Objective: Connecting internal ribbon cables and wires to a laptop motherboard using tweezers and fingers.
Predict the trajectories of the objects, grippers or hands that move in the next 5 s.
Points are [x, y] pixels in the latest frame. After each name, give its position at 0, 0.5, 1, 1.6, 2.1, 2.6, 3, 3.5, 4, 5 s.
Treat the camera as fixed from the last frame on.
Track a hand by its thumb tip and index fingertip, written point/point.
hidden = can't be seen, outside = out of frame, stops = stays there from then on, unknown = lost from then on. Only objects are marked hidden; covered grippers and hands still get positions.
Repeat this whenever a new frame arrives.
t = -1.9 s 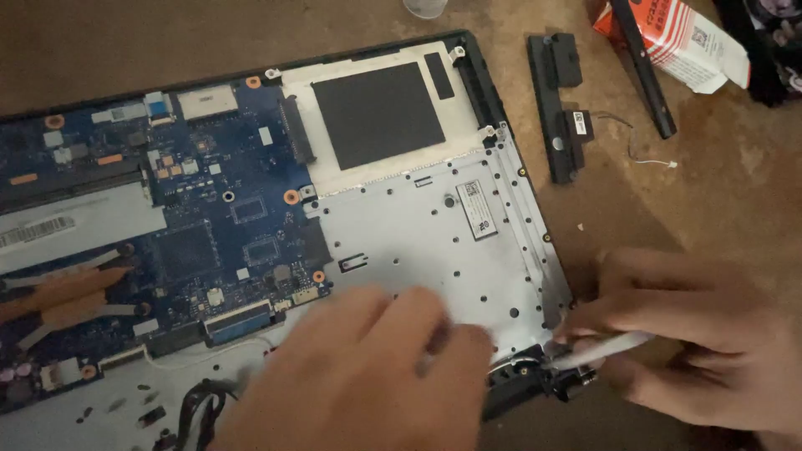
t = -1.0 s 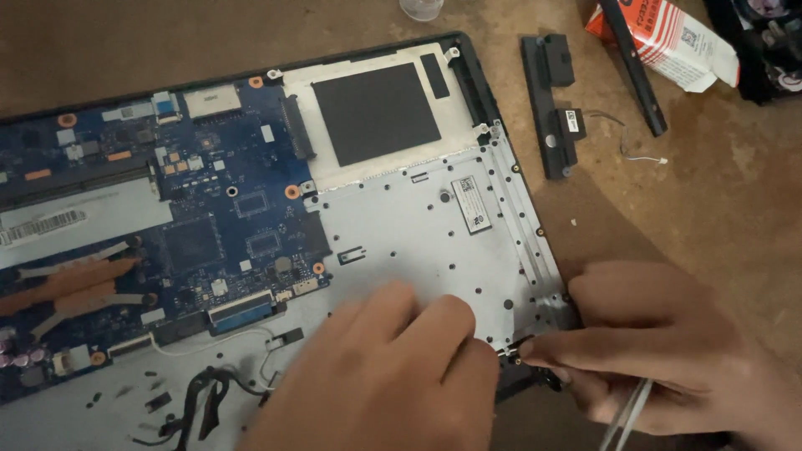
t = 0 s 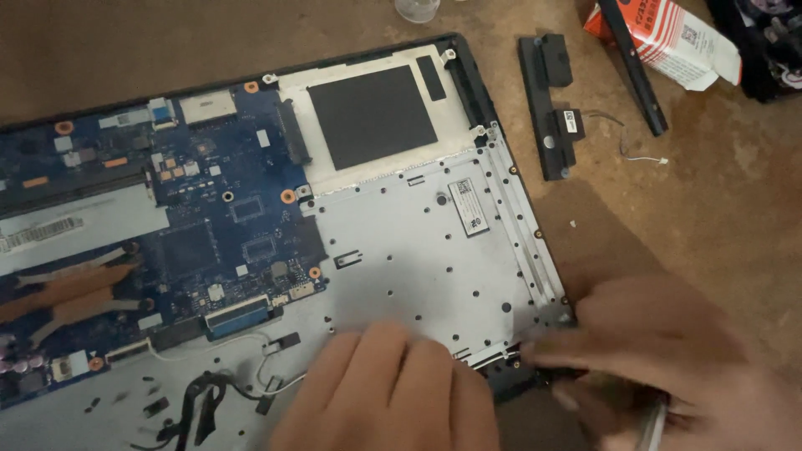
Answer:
metal tweezers: [654, 423] [617, 377] [589, 342] [571, 344] [572, 342] [574, 343] [573, 345] [555, 345] [586, 340] [605, 353]
thin white and black antenna wires: [481, 363] [489, 363] [490, 360] [488, 360] [496, 356] [496, 357] [477, 364] [487, 358] [498, 354] [508, 363]
left hand: [466, 353]/[436, 436] [455, 345]/[431, 435] [452, 345]/[429, 421] [463, 339]/[423, 437] [490, 352]/[428, 418] [504, 374]/[458, 395] [534, 393]/[465, 362] [444, 302]/[448, 336] [474, 340]/[474, 299] [471, 346]/[474, 300]
right hand: [560, 383]/[522, 346] [613, 355]/[607, 329] [574, 354]/[573, 345] [565, 358]/[557, 331] [563, 356]/[560, 340] [566, 361]/[559, 338] [565, 358]/[557, 337] [556, 352]/[559, 331] [564, 359]/[572, 338] [581, 376]/[577, 356]

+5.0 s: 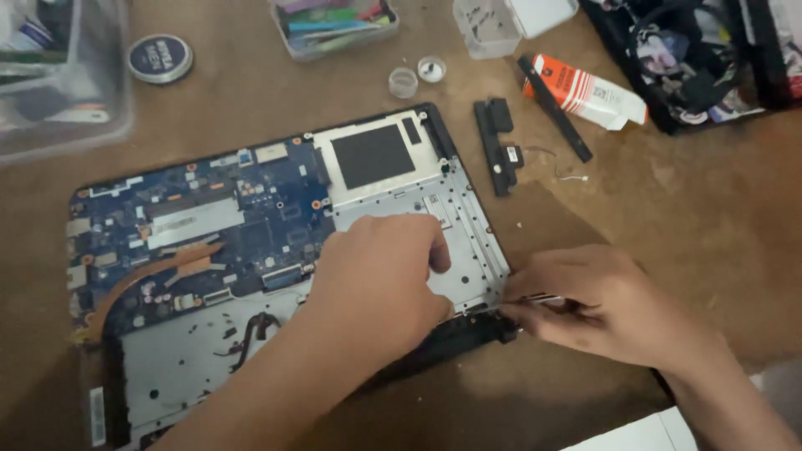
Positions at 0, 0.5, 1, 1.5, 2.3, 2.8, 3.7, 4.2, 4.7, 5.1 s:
metal tweezers: [520, 301] [523, 300] [522, 302] [522, 304] [525, 302] [523, 303] [525, 302] [525, 292] [481, 306] [471, 314]
thin white and black antenna wires: [459, 314] [460, 314] [459, 316] [456, 317] [454, 318] [463, 315] [455, 319] [431, 325] [413, 333] [407, 331]
left hand: [435, 304]/[438, 276] [442, 308]/[432, 278] [437, 311]/[430, 279] [427, 309]/[431, 281] [421, 306]/[433, 278] [408, 334]/[434, 276] [426, 306]/[427, 284] [412, 345]/[414, 344] [406, 364]/[392, 348] [401, 340]/[374, 360]
right hand: [504, 316]/[504, 305] [506, 317]/[502, 307] [504, 318]/[504, 309] [505, 317]/[503, 309] [506, 319]/[505, 307] [503, 319]/[503, 311] [502, 319]/[504, 310] [499, 316]/[497, 302] [458, 321]/[466, 311] [462, 324]/[470, 320]

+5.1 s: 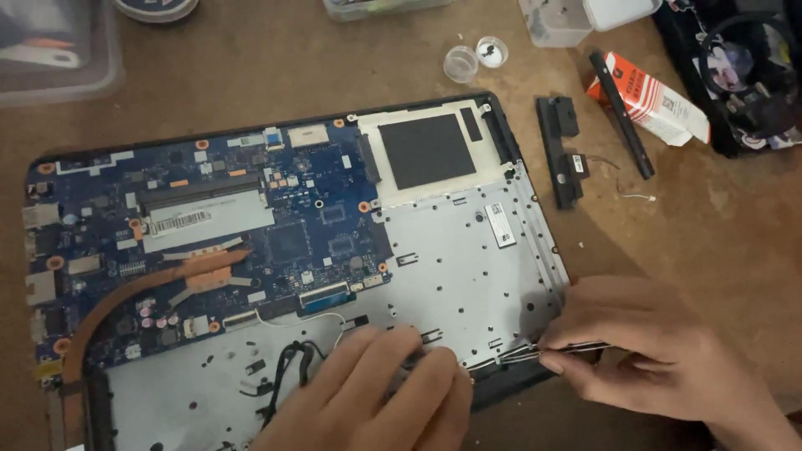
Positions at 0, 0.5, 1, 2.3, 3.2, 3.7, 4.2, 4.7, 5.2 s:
metal tweezers: [551, 350] [545, 354] [545, 352] [546, 352] [538, 355] [547, 353] [551, 360] [527, 361] [526, 363]
thin white and black antenna wires: [476, 366] [485, 364] [494, 360] [492, 363] [484, 362] [488, 364] [476, 376] [457, 379] [462, 377]
left hand: [476, 381]/[441, 402] [496, 412]/[460, 391] [505, 403]/[473, 382] [504, 403]/[466, 388] [490, 398]/[460, 380] [490, 397]/[458, 390] [436, 415]/[452, 385] [435, 411]/[420, 393] [449, 392]/[431, 399]
right hand: [541, 361]/[550, 356] [531, 363]/[545, 354] [536, 357]/[544, 355] [544, 364]/[549, 361] [539, 362]/[545, 361] [536, 366]/[542, 354] [545, 371]/[546, 364] [507, 377]/[518, 369] [509, 379]/[519, 371]

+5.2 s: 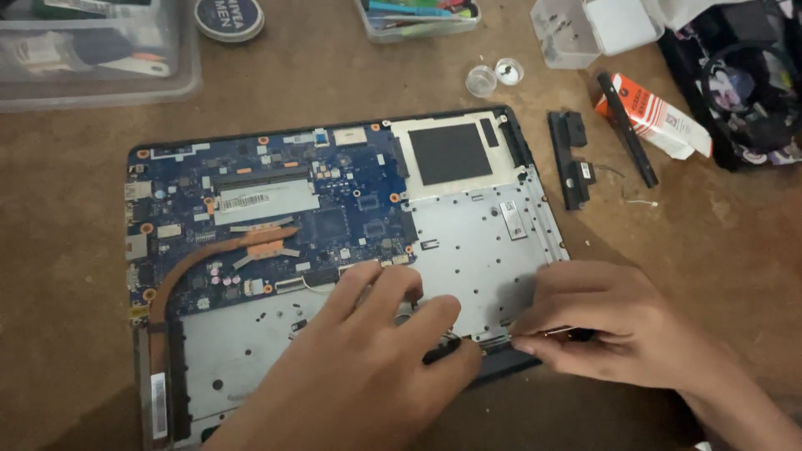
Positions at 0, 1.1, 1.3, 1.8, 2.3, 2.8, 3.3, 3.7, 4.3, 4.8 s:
metal tweezers: [533, 335] [536, 333] [548, 329] [551, 332] [550, 332] [555, 335] [573, 317] [524, 244] [516, 313] [511, 318]
thin white and black antenna wires: [476, 343] [474, 345] [474, 345] [495, 344] [506, 339] [513, 341] [509, 345] [458, 342] [464, 340] [467, 341]
left hand: [464, 352]/[449, 359] [475, 376]/[453, 360] [464, 385]/[455, 351] [483, 347]/[467, 355] [501, 352]/[483, 352] [506, 360]/[489, 354] [484, 349]/[469, 353] [422, 347]/[424, 334] [435, 317]/[421, 334] [450, 323]/[421, 346]
right hand: [517, 347]/[526, 342] [514, 347]/[546, 349] [537, 337]/[556, 341] [541, 343]/[555, 345] [538, 344]/[558, 347] [546, 355]/[557, 349] [563, 332]/[565, 328] [528, 250]/[509, 254] [505, 327]/[513, 320] [500, 331]/[506, 330]

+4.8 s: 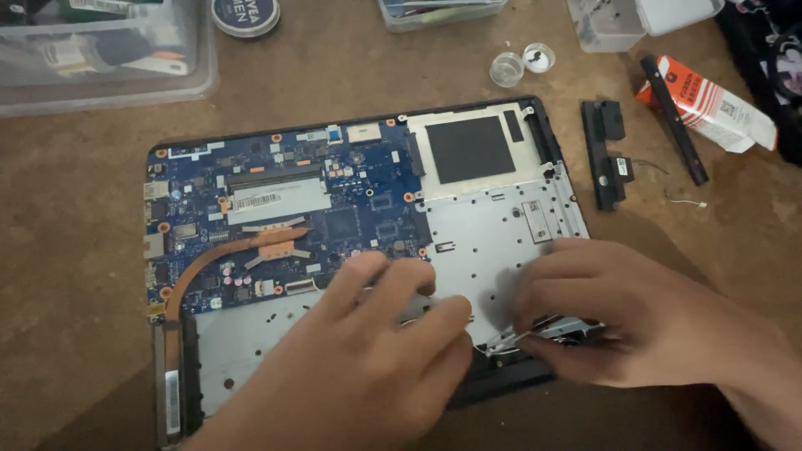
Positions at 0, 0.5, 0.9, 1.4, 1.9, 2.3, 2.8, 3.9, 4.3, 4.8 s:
metal tweezers: [533, 328] [542, 330] [528, 333] [525, 336] [540, 353] [541, 348] [536, 346] [524, 329] stops
thin white and black antenna wires: [482, 352] [495, 354] [478, 350] [468, 353] [466, 352] [473, 352] [473, 356] [484, 354] stops
left hand: [464, 333]/[433, 355] [474, 338]/[442, 347] [446, 333]/[427, 346] [424, 360]/[426, 346] [418, 345]/[412, 331] [423, 344]/[416, 344] [434, 316]/[410, 352] [465, 316]/[447, 333] [461, 316]/[443, 333] [463, 319]/[452, 338]
right hand: [520, 341]/[527, 341] [521, 343]/[528, 343] [510, 350]/[510, 341] [515, 346]/[509, 338] [519, 361]/[532, 357] [523, 354]/[527, 348] [521, 358]/[520, 355] [511, 345]/[495, 345] [516, 344]/[508, 343] [521, 342]/[514, 348]

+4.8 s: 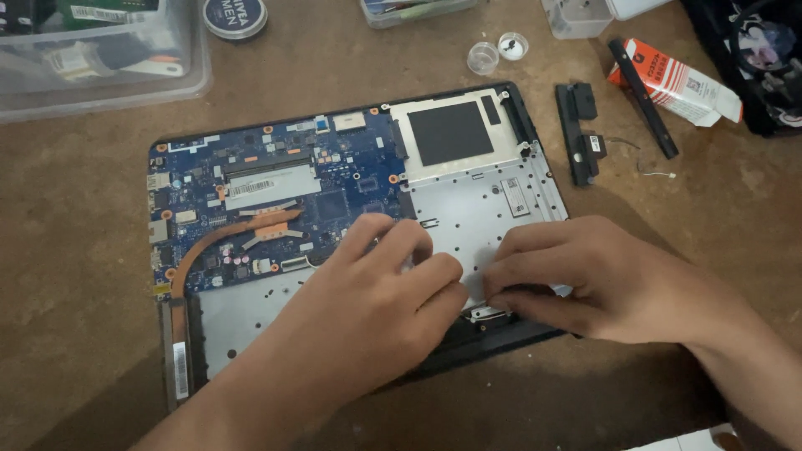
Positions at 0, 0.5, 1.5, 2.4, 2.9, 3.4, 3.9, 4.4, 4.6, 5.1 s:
thin white and black antenna wires: [467, 314] [468, 315] [483, 315] [476, 316] [477, 317] [474, 317] [467, 317] [473, 317] [465, 319] [451, 311]
left hand: [447, 285]/[437, 303] [449, 279]/[434, 299] [447, 295]/[452, 315] [439, 296]/[448, 313] [429, 293]/[419, 321] [433, 299]/[416, 321] [434, 303]/[416, 317] [432, 305]/[423, 321] [415, 304]/[423, 315] [409, 332]/[408, 303]
right hand: [501, 303]/[495, 309] [501, 301]/[492, 303] [503, 314]/[489, 304] [503, 310]/[491, 306] [488, 307]/[486, 307] [489, 313]/[486, 310] [489, 313]/[493, 310] [483, 311]/[484, 308] [488, 313]/[489, 310] [483, 305]/[485, 302]

